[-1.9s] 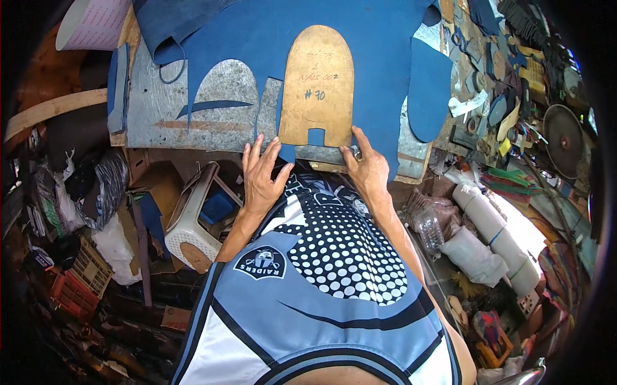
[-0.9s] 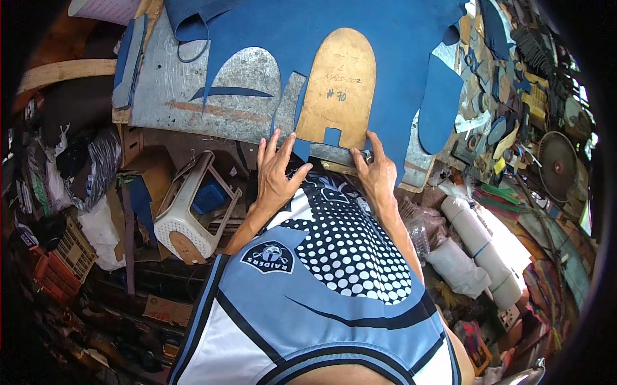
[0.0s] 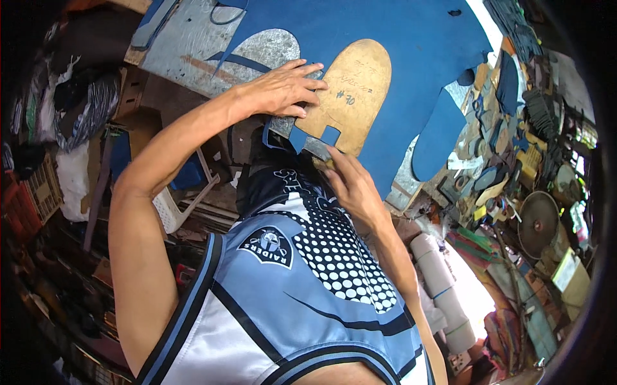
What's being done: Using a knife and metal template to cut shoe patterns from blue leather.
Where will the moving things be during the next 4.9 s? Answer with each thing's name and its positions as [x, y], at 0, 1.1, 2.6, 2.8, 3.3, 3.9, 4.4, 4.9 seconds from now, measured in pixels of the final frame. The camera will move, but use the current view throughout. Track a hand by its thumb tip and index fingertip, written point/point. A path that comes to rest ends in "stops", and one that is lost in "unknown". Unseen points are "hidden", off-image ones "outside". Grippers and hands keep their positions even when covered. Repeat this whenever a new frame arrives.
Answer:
small metal cutting knife: hidden hidden [326, 156] [273, 169] [352, 190] [317, 100] [308, 111] [328, 81]
left hand: [302, 114]/[313, 103] [298, 115]/[320, 98] [317, 119]/[326, 100] [317, 111]/[322, 103] [351, 132]/[344, 101] [347, 134]/[340, 119] [347, 141]/[341, 121] [345, 138]/[341, 115]
right hand: [334, 171]/[335, 147] [330, 145]/[324, 131] [336, 169]/[338, 154] [281, 180]/[283, 164] [365, 185]/[365, 171] [326, 99]/[315, 93] [327, 110]/[308, 105] [340, 79]/[329, 76]

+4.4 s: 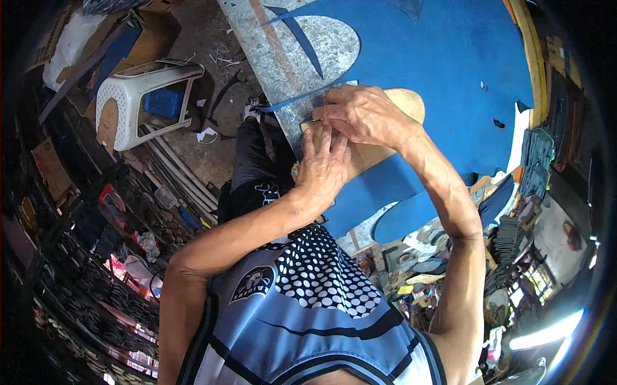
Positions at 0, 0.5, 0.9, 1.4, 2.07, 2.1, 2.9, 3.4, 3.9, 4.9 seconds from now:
small metal cutting knife: [318, 117] [356, 103] [386, 92] [410, 89] [397, 91] [396, 90] [408, 90] [412, 93] [420, 101] [417, 116]
left hand: [333, 166]/[340, 145] [335, 163]/[344, 140] [329, 162]/[340, 140] [325, 165]/[337, 139] [328, 144]/[364, 122] [328, 144]/[364, 122] [319, 161]/[362, 121] [318, 158]/[362, 121] [315, 164]/[358, 120] [313, 162]/[357, 118]
right hand: [337, 128]/[322, 112] [368, 108]/[359, 99] [392, 95]/[385, 87] [418, 91]/[411, 83] [408, 95]/[402, 83] [407, 95]/[400, 83] [417, 95]/[410, 85] [421, 99]/[415, 89] [426, 107]/[422, 96] [421, 124]/[420, 116]

